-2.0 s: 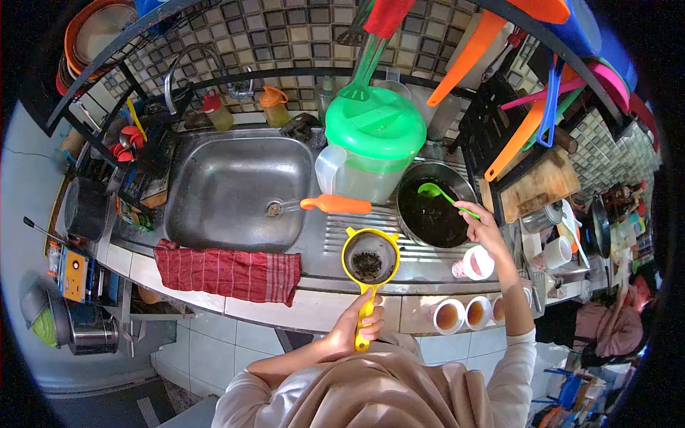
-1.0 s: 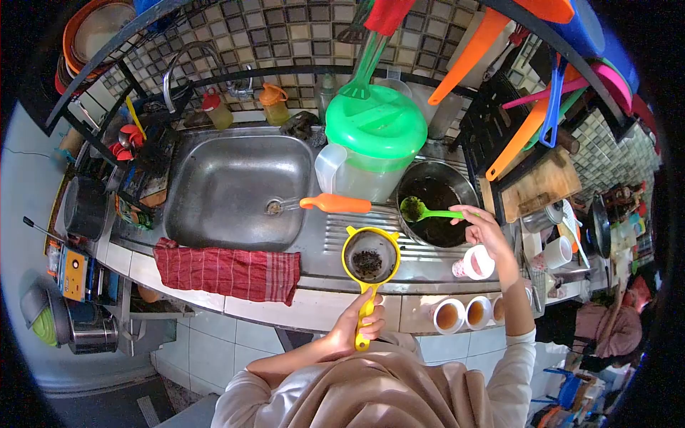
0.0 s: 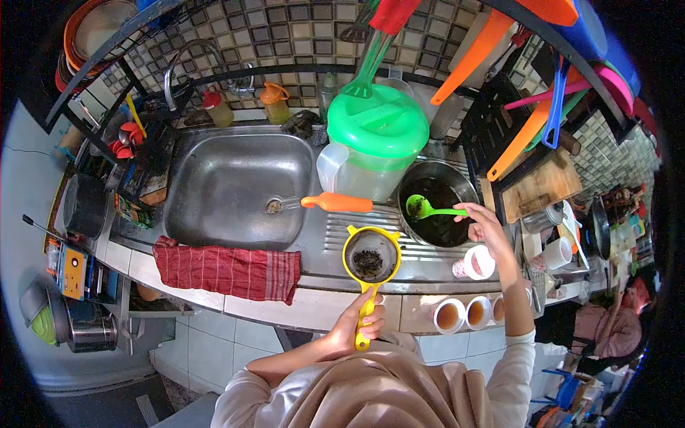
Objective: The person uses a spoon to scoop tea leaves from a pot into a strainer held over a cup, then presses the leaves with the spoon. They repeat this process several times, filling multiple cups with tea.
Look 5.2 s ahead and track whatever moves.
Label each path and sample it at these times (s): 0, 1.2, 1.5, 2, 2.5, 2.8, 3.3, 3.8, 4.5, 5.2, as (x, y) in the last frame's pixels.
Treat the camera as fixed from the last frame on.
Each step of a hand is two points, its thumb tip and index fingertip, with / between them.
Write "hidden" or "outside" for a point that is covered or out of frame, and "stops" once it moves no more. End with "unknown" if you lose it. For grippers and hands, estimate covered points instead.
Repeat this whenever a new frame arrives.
green plastic spoon: hidden (435, 216) (435, 215) (436, 215) (440, 212) (444, 207) (450, 199) (450, 217) (444, 209) (442, 210)

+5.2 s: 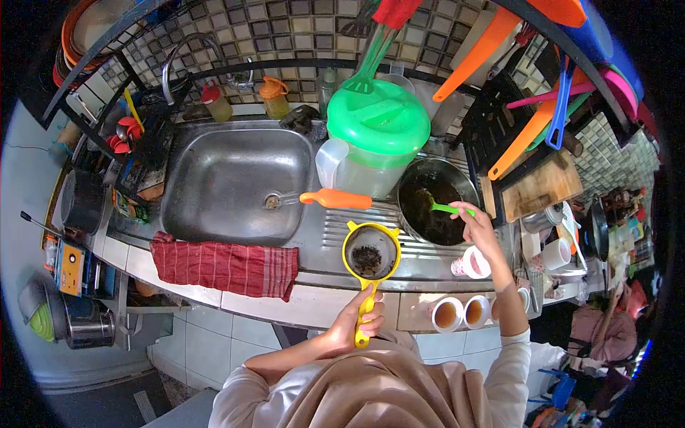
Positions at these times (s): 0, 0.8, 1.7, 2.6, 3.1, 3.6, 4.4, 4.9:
right hand: (462, 209)/(453, 205) (475, 204)/(462, 203) (456, 219)/(449, 210) (473, 209)/(460, 207) (479, 209)/(466, 209) stops

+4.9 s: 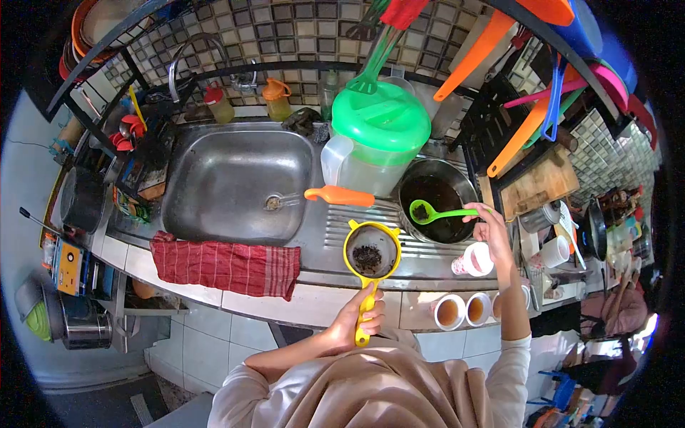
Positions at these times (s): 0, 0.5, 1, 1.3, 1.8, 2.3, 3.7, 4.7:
green plastic spoon: (441, 215) (443, 214) (446, 209) (447, 209) (434, 217) (404, 240) (374, 242) (375, 243)
right hand: (481, 205)/(469, 207) (482, 203)/(470, 205) (486, 198)/(475, 201) (488, 196)/(476, 201) (486, 197)/(471, 205) (444, 230)/(431, 237) (386, 211)/(388, 231) (403, 193)/(404, 224)

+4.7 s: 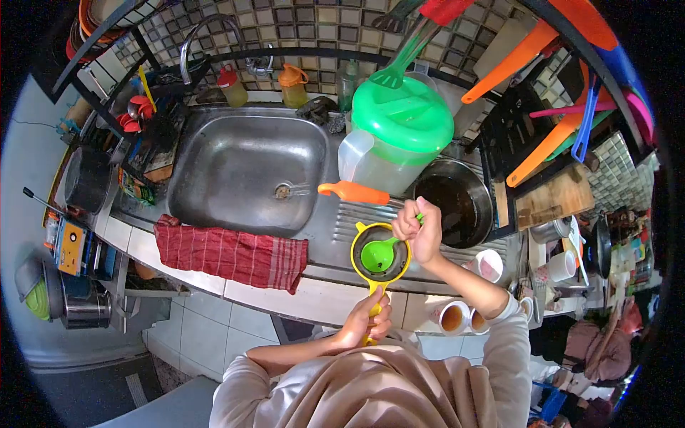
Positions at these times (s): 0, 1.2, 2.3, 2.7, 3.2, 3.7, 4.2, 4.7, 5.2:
green plastic spoon: (389, 245) (373, 251) (380, 244) (380, 250) (389, 248) (378, 252) (386, 250) (392, 267) (389, 265)
right hand: (421, 196)/(420, 228) (396, 265)/(399, 265) (387, 204)/(382, 225) (389, 215)/(384, 251) (413, 212)/(430, 244) (384, 239)/(407, 251) (400, 221)/(421, 246) (430, 252)/(438, 276) (425, 241)/(431, 272)

